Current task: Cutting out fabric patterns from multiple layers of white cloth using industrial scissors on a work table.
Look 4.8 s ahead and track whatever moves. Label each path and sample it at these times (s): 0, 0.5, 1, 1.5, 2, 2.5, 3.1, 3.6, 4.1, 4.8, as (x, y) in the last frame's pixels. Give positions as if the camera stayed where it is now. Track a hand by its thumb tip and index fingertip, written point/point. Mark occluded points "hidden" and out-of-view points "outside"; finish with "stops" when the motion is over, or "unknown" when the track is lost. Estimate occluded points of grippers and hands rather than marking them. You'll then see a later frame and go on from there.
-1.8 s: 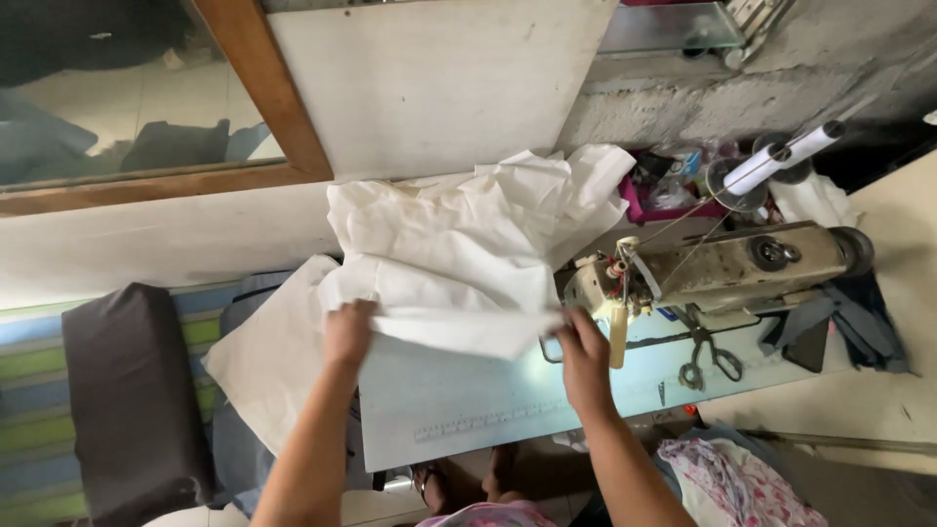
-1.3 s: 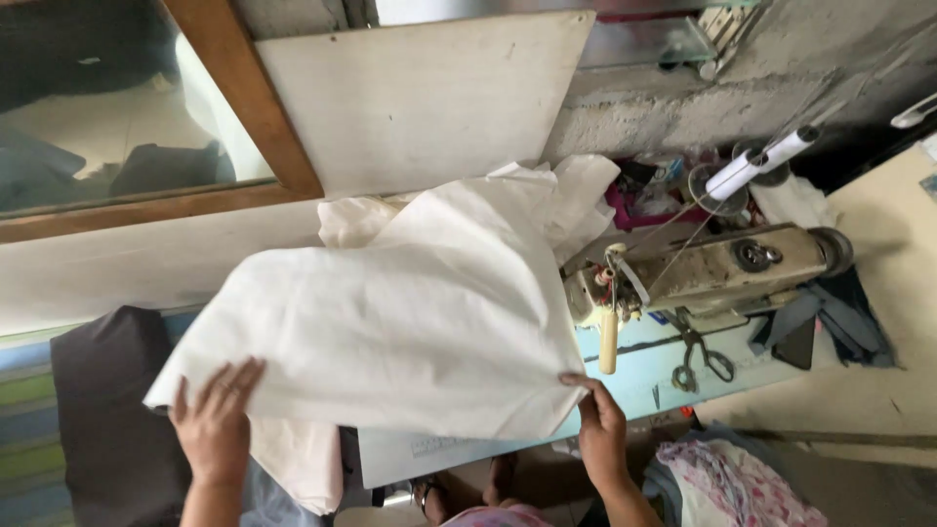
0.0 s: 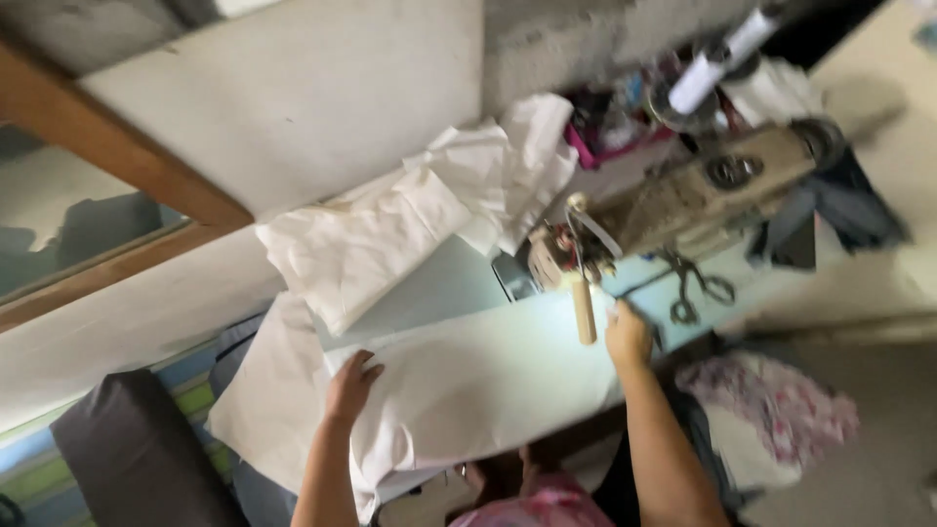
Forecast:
long white cloth panel: (476, 384) (469, 383) (470, 377) (465, 380) (469, 378) (483, 376) (453, 374) (477, 360) (496, 367) (544, 352)
left hand: (378, 368)/(373, 355) (368, 358)/(366, 354) (373, 370)/(362, 363) (370, 368)/(358, 361) (376, 365)/(360, 361) (399, 376)/(381, 362) (332, 382)/(329, 350) (430, 371)/(429, 342) (537, 358)/(532, 329) (360, 468)/(353, 476)
right hand: (608, 313)/(610, 310) (601, 303)/(610, 302) (599, 295)/(600, 287) (595, 284)/(599, 290) (597, 282)/(603, 288) (574, 329)/(582, 299) (583, 323)/(588, 291) (605, 328)/(598, 302) (547, 337)/(551, 316) (520, 363)/(510, 338)

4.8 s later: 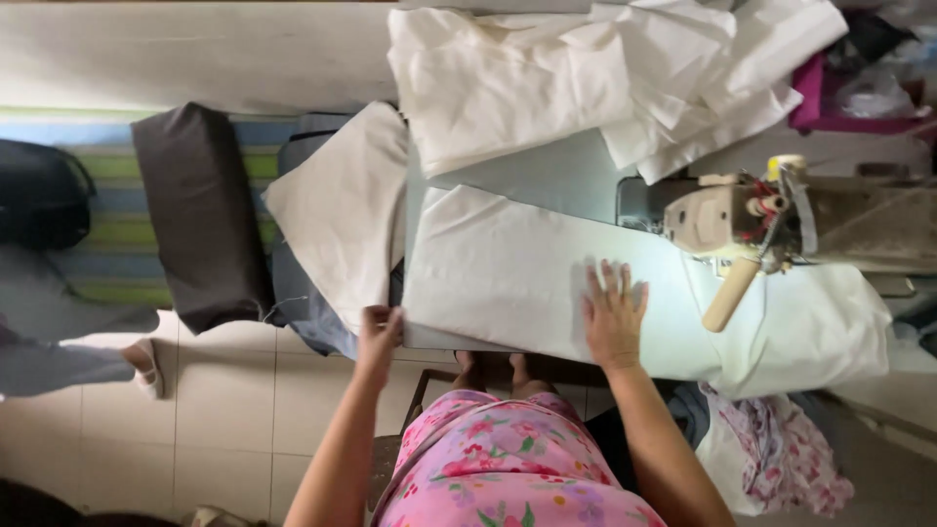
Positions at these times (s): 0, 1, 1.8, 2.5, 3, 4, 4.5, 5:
long white cloth panel: (622, 300) (612, 288) (543, 289) (420, 272) (522, 276) (532, 264) (538, 269) (536, 273)
left hand: (395, 307)/(384, 309) (446, 191)/(443, 163) (329, 249)/(313, 238) (177, 236)/(171, 250) (549, 387)/(572, 372) (513, 397)/(520, 352) (491, 367)/(490, 341) (418, 329)/(422, 312)
right hand: (591, 296)/(596, 268) (572, 296)/(578, 264) (534, 316)/(541, 279) (513, 287)/(521, 249) (558, 278)/(542, 279) (579, 315)/(581, 298) (575, 323)/(577, 304) (577, 327)/(581, 308)

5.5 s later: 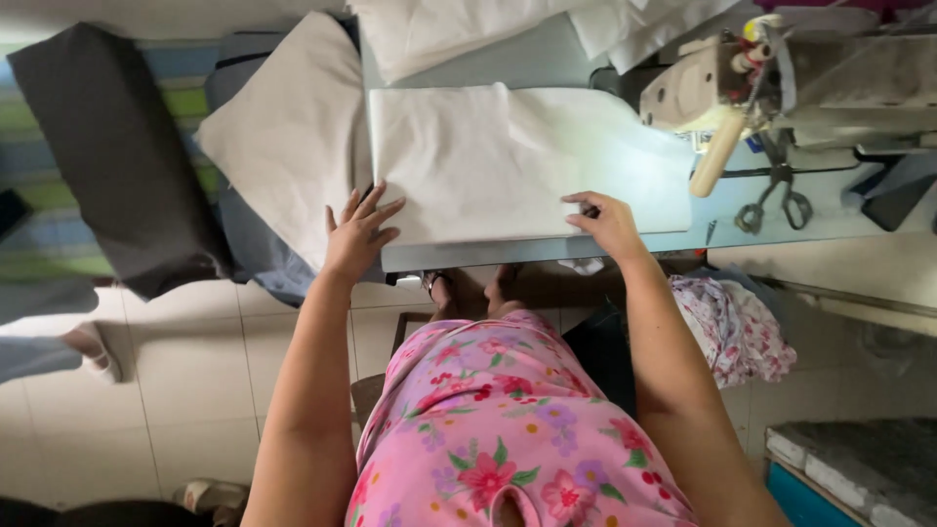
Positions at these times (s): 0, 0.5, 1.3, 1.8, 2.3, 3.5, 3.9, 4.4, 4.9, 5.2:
long white cloth panel: (512, 164) (510, 161) (519, 157) (525, 160) (520, 162) (520, 161) (521, 160) (530, 171) (522, 179) (518, 183)
left hand: (398, 232)/(404, 202) (398, 228)/(401, 198) (392, 225)/(401, 200) (398, 222)/(378, 206) (391, 216)/(377, 223) (404, 227)/(395, 192) (401, 226)/(373, 220) (456, 191)/(454, 154) (439, 199)/(446, 166) (463, 196)/(464, 162)
right hand: (564, 220)/(565, 201) (563, 214)/(563, 196) (566, 217)/(566, 198) (571, 220)/(572, 199) (567, 219)/(568, 199) (563, 218)/(566, 198) (564, 219)/(566, 200) (452, 188)/(447, 178) (450, 203)/(452, 173) (710, 197)/(716, 188)

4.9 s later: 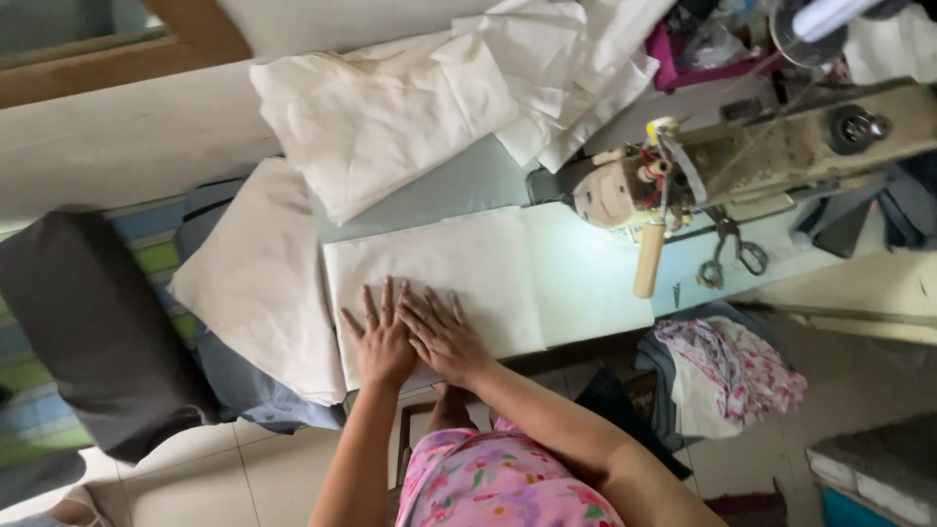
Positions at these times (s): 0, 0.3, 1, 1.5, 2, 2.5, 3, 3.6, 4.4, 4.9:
long white cloth panel: (483, 288) (489, 289) (473, 302) (473, 261) (447, 258) (420, 263) (422, 273) (422, 279) (414, 279) (408, 280)
large dark metal scissors: (728, 242) (728, 242) (730, 252) (704, 309) (528, 356) (509, 336) (505, 331) (499, 323) (489, 285) (483, 270)
left hand: (407, 323)/(409, 289) (430, 314)/(425, 281) (447, 326)/(448, 292) (435, 291)/(430, 257) (475, 290)/(479, 259) (487, 300)/(475, 259) (487, 313)/(471, 269) (465, 270)/(464, 258) (454, 243)/(447, 209) (454, 244)/(443, 208)
right hand: (418, 327)/(414, 299) (666, 269)/(670, 260) (717, 276)/(738, 263) (679, 345)/(672, 347) (546, 393)/(539, 403) (513, 373)/(517, 385) (507, 367)/(514, 378) (505, 364)/(513, 373) (490, 319)/(502, 333) (481, 298)/(494, 311)

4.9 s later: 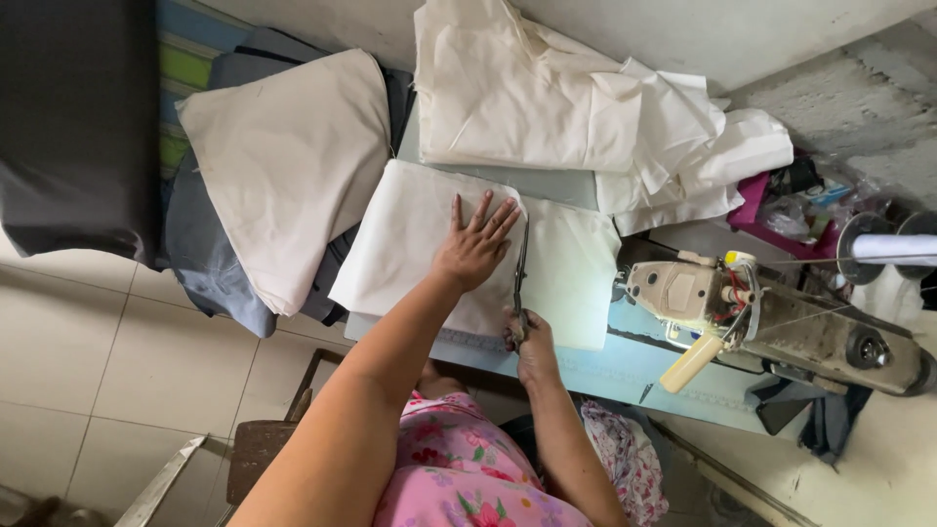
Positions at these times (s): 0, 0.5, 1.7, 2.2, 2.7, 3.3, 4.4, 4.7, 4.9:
long white cloth panel: (476, 256) (459, 252) (486, 250) (486, 250) (526, 273) (544, 272) (536, 267) stops
large dark metal scissors: (520, 281) (526, 263) (569, 328) (533, 400) (531, 376) (527, 387) (508, 393) stops
small white cloth offcut: hidden (573, 275) (652, 335) (742, 174) (696, 152) (696, 152) hidden hidden hidden
left hand: (508, 244)/(520, 208) (511, 245)/(520, 208) (658, 284)/(657, 282) (674, 198)/(682, 178) (538, 295)/(544, 258) (512, 266)/(534, 240) (518, 320)/(544, 330) (518, 309)/(534, 281) (517, 307)/(534, 280)
right hand: (503, 305)/(505, 321) (511, 279)/(511, 301) (542, 359)/(548, 376) (518, 435)/(536, 456) (520, 418)/(523, 411) (510, 420)/(512, 427) (490, 426)/(488, 431) (504, 420)/(488, 431) (488, 427)/(487, 428)

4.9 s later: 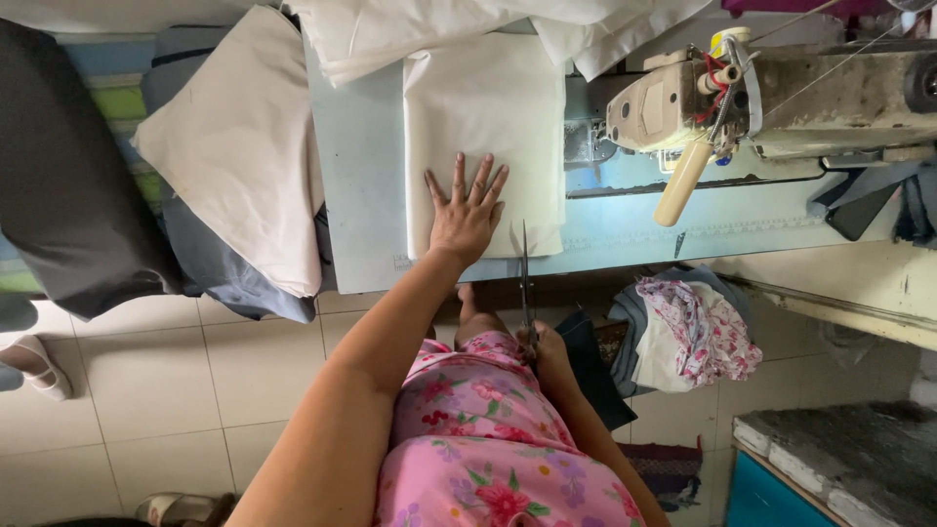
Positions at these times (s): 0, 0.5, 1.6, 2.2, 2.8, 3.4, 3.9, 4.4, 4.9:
long white cloth panel: (483, 146) (482, 151) (483, 171) (482, 172) (477, 179) (473, 186) (472, 189) (467, 201) (468, 192)
large dark metal scissors: (526, 293) (524, 296) (524, 286) (524, 283) (524, 277) (523, 280) (524, 264) (523, 273) (518, 256)
left hand: (500, 204)/(508, 168) (500, 209)/(507, 173) (516, 273)/(511, 205) (513, 255)/(511, 206) unknown
right hand: (519, 333)/(521, 335) (519, 338)/(524, 342) (512, 313)/(518, 336) (508, 314)/(518, 332) (509, 303)/(519, 327) (507, 305)/(516, 327) (511, 287)/(519, 311) (508, 300)/(522, 318) (508, 281)/(514, 313)

